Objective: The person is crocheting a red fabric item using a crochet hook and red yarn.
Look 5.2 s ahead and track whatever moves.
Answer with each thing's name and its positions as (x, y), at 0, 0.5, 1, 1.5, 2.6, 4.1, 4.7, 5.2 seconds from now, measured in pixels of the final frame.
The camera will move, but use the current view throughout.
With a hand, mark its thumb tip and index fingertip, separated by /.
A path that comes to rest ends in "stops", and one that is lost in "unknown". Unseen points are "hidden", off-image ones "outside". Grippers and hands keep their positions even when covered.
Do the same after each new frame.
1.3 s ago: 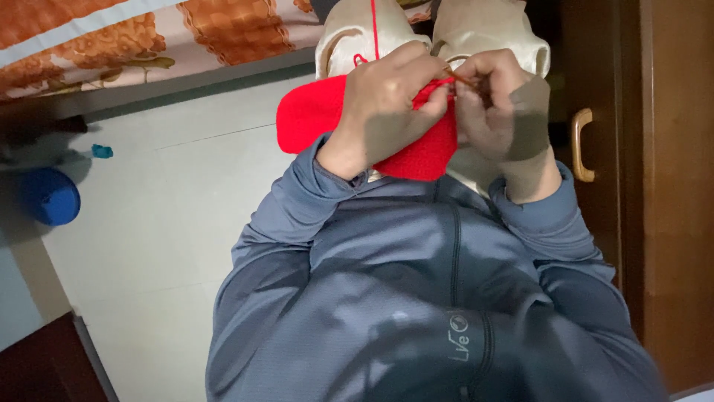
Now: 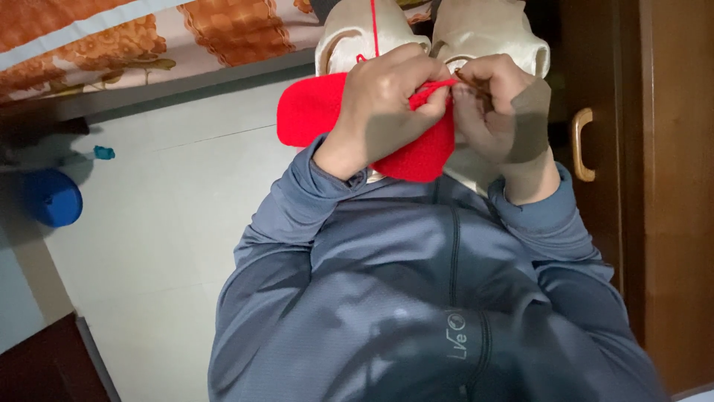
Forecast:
red crocheted fabric: (390, 132) (392, 130) (396, 146) (399, 146) (402, 149) (402, 153) (402, 151) (412, 145)
golden crochet hook: (469, 85) (470, 83) (628, 44) (571, 53) (549, 114) (537, 128) (527, 131) (508, 112)
red yarn strand: (375, 33) (375, 31) (384, 26) (392, 30) (387, 28) (385, 30) (384, 30) (378, 32)
left hand: (436, 87)/(446, 80) (437, 83)/(442, 78) (441, 97)/(443, 98) (445, 105)/(448, 104) (445, 85)/(448, 84) (445, 86)/(449, 85) (445, 85)/(450, 82) (452, 86)/(457, 40)
right hand: (460, 87)/(463, 80) (462, 86)/(461, 71) (598, 38)/(542, 48) (553, 50)/(539, 46) (526, 105)/(515, 95) (511, 112)/(504, 99) (495, 113)/(479, 103) (477, 96)/(464, 78)

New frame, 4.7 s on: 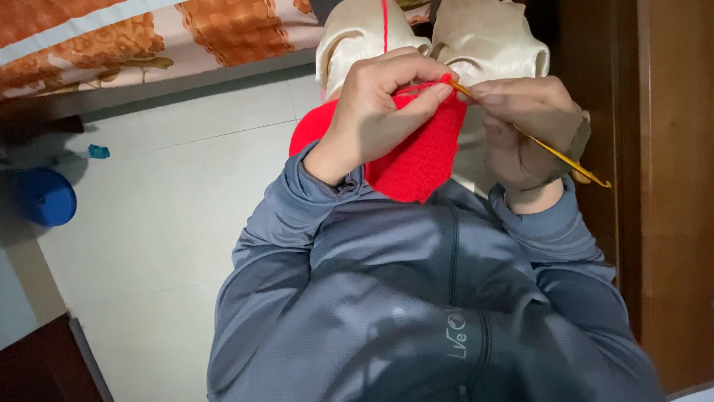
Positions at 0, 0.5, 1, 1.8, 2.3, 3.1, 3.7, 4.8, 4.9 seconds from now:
red crocheted fabric: (402, 152) (412, 146) (415, 124) (411, 107) (417, 123) (408, 124) (418, 128) (436, 121) (431, 120)
golden crochet hook: (527, 133) (507, 114) (525, 80) (553, 71) (541, 86) (543, 94) (535, 81) (551, 83) (549, 82)
red yarn strand: (385, 31) (379, 33) (347, 25) (338, 108) (401, 69) (430, 58) (446, 19) (376, 18) (370, 18)
left hand: (445, 87)/(451, 84) (452, 88)/(458, 42) (429, 68)/(418, 52) (323, 73)/(332, 35) (436, 71)/outside (421, 43)/(443, 32) (432, 68)/(440, 5) (441, 104)/(419, 116) (434, 91)/(414, 100)
right hand: (495, 115)/(479, 105) (477, 98)/(464, 80) (500, 72)/(494, 62) (537, 64)/(531, 56) (523, 81)/(519, 71) (523, 92)/(515, 81) (520, 78)/(514, 71) (536, 72)/(531, 69) (536, 73)/(530, 69)

